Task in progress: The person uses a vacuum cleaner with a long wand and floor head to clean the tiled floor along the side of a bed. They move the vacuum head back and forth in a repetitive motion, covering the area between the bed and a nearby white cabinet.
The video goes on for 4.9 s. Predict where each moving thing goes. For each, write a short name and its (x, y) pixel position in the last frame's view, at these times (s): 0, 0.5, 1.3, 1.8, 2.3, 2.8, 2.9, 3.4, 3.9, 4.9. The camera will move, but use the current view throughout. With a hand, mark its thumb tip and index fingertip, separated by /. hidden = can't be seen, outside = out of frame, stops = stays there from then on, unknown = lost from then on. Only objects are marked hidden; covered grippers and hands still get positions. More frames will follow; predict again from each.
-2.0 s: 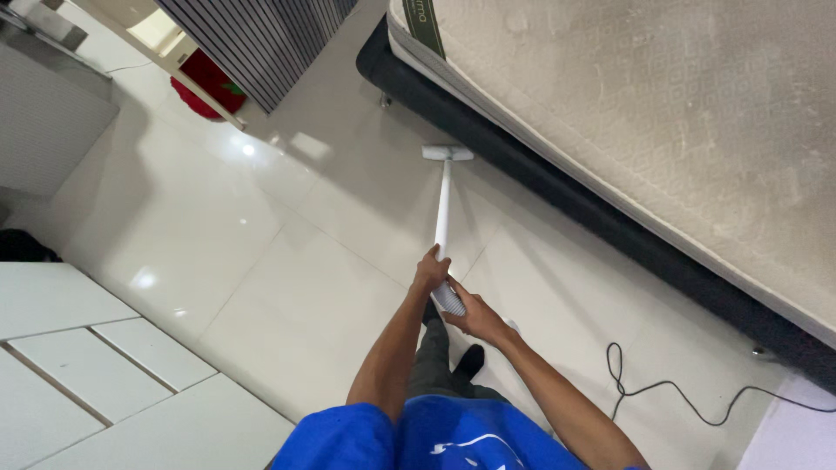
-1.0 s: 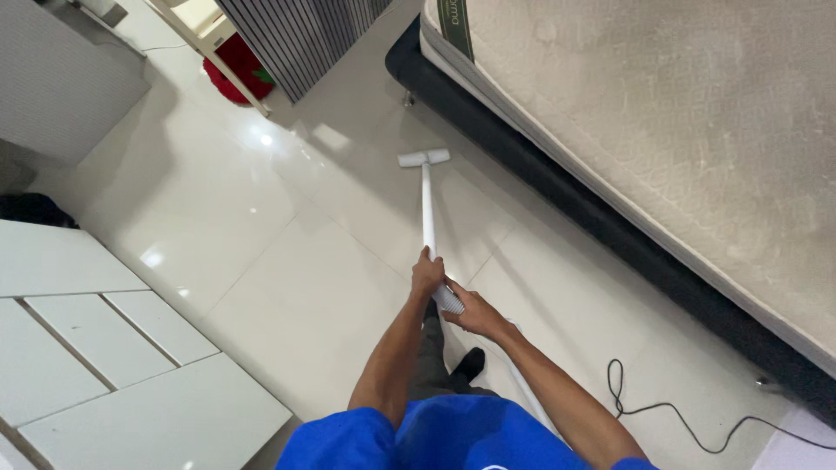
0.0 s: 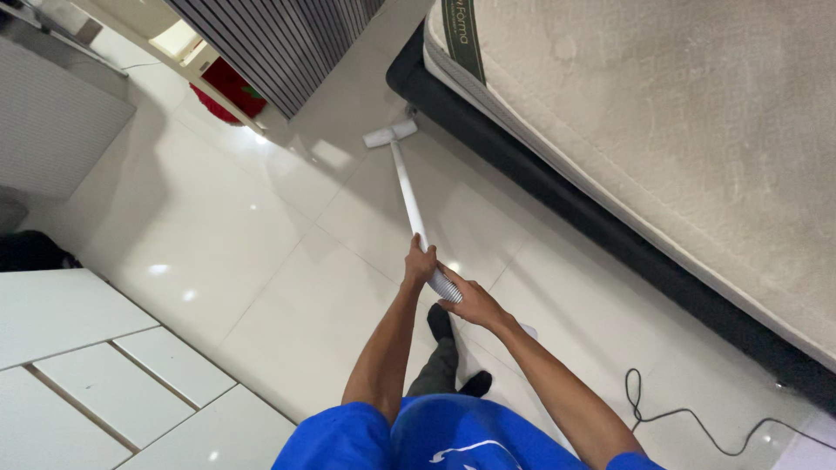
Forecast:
white vacuum wand with floor head: (410, 204) (443, 231) (506, 258) (490, 251) (446, 222) (418, 225) (416, 230) (427, 260) (428, 267) (424, 211)
left hand: (433, 245)/(413, 233) (461, 268)/(441, 253) (505, 292)/(490, 275) (490, 284)/(475, 270) (455, 260)/(440, 248) (434, 261)/(419, 251) (434, 263)/(419, 253) (453, 285)/(431, 275) (448, 289)/(429, 280) (447, 248)/(427, 236)
right hand: (439, 304)/(439, 261) (470, 335)/(470, 291) (510, 364)/(517, 319) (500, 356)/(502, 313) (466, 326)/(463, 281) (439, 322)/(435, 279) (439, 325)/(435, 281) (464, 352)/(454, 304) (461, 358)/(448, 309) (458, 300)/(449, 255)

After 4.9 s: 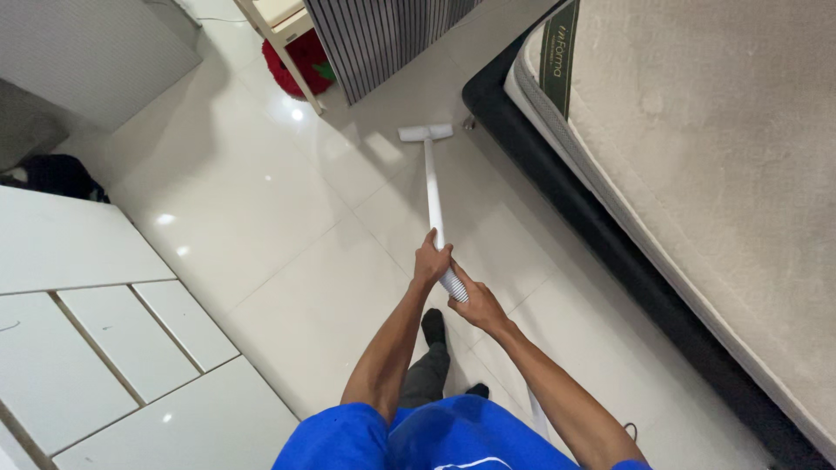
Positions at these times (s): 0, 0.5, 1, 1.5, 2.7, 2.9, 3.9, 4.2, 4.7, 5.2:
white vacuum wand with floor head: (434, 204) (439, 212) (433, 243) (428, 252) (416, 237) (425, 244) (493, 257) (493, 236) (492, 226) (516, 259)
left hand: (449, 246)/(430, 230) (455, 252)/(435, 238) (451, 273)/(431, 261) (443, 284)/(424, 271) (434, 275)/(414, 258) (442, 278)/(422, 262) (494, 291)/(475, 270) (495, 277)/(476, 256) (500, 269)/(478, 247) (517, 301)/(495, 274)
right hand: (452, 302)/(452, 254) (463, 314)/(461, 266) (460, 338)/(455, 290) (454, 351)/(445, 304) (438, 342)/(436, 297) (448, 345)/(444, 300) (499, 365)/(511, 317) (504, 342)/(512, 297) (504, 333)/(515, 287) (521, 369)/(534, 322)

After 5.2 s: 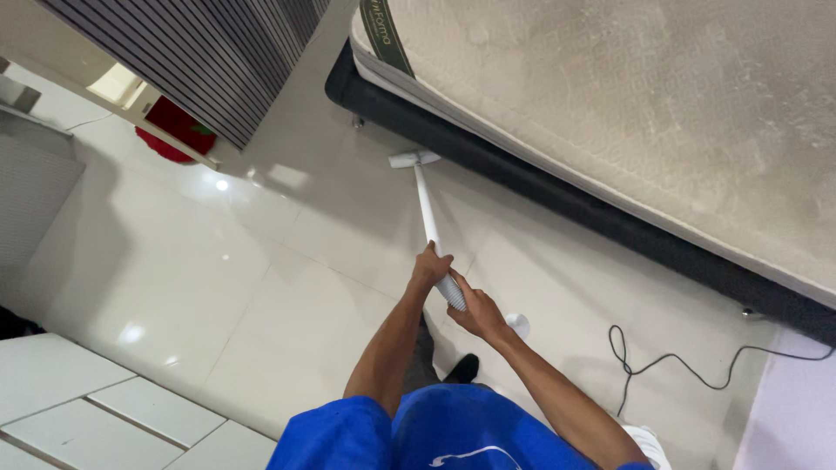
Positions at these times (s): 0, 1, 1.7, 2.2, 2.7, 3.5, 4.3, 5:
white vacuum wand with floor head: (428, 219) (435, 235) (388, 207) (380, 203) (375, 218) (358, 220) (336, 199) (346, 202)
left hand: (449, 258)/(428, 242) (445, 267)/(430, 254) (411, 250)/(394, 238) (407, 245)/(389, 234) (403, 250)/(384, 242) (388, 250)/(370, 244) (371, 237)/(351, 228) (382, 241)/(360, 230)
right hand: (452, 309)/(451, 265) (453, 326)/(450, 284) (420, 301)/(415, 261) (413, 292)/(408, 255) (414, 295)/(402, 258) (399, 296)/(384, 260) (372, 283)/(361, 243) (379, 286)/(373, 248)

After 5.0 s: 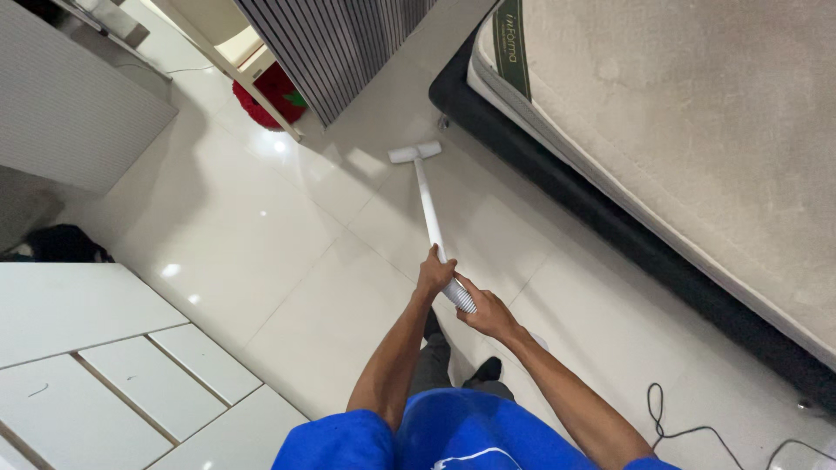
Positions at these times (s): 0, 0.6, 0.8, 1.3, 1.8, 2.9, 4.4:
white vacuum wand with floor head: (430, 217) (473, 241) (489, 251) (503, 254) (514, 246) (539, 269) (552, 277)
left hand: (454, 260)/(431, 244) (488, 281)/(465, 263) (500, 288)/(477, 270) (509, 286)/(486, 269) (520, 278)/(496, 261) (549, 307)/(523, 288) (558, 316)/(534, 296)
right hand: (458, 313)/(456, 272) (500, 339)/(498, 296) (512, 350)/(510, 306) (522, 353)/(525, 306) (534, 342)/(537, 295) (564, 372)/(563, 325) (578, 380)/(578, 333)

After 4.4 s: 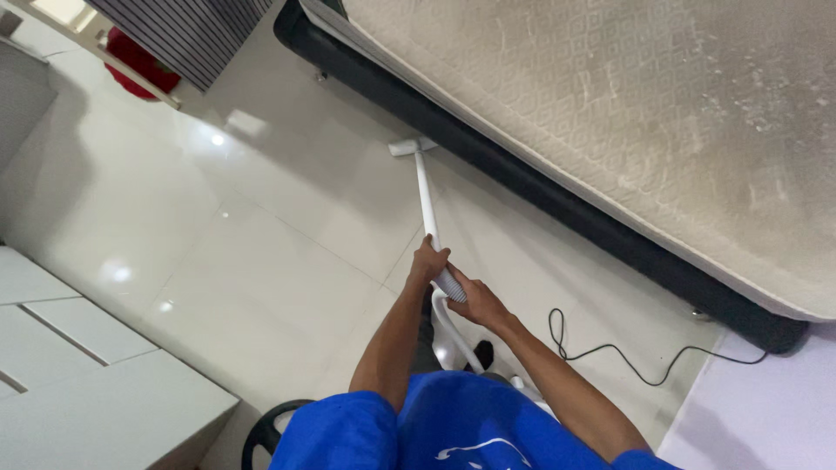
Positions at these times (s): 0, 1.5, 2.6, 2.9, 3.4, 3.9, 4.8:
white vacuum wand with floor head: (427, 210) (470, 221) (519, 293) (532, 307) (531, 291) (528, 275) (580, 317)
left hand: (446, 250)/(426, 235) (476, 259)/(458, 240) (519, 329)/(501, 305) (527, 338)/(513, 313) (519, 331)/(509, 305) (513, 317)/(506, 290) (556, 351)/(549, 322)
right hand: (449, 304)/(448, 259) (478, 308)/(482, 268) (513, 390)/(530, 346) (514, 397)/(538, 358) (504, 383)/(526, 349) (492, 359)/(518, 331) (535, 391)/(564, 366)

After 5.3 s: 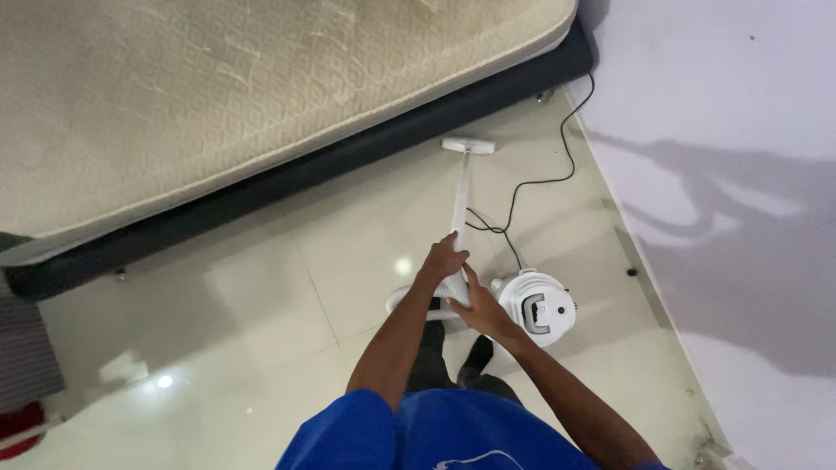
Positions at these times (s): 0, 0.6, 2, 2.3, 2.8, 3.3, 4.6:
white vacuum wand with floor head: (460, 210) (479, 192) (530, 192) (551, 167) (547, 164) (521, 195) (518, 131)
left hand: (466, 253)/(452, 230) (475, 239)/(467, 214) (508, 236)/(506, 212) (527, 213)/(524, 188) (520, 212)/(520, 187) (497, 238)/(495, 214) (487, 186)/(489, 159)
right hand: (450, 301)/(465, 261) (449, 278)/(473, 245) (482, 265)/(510, 240) (499, 231)/(530, 213) (496, 226)/(523, 211) (478, 264)/(506, 240) (459, 195)/(489, 182)

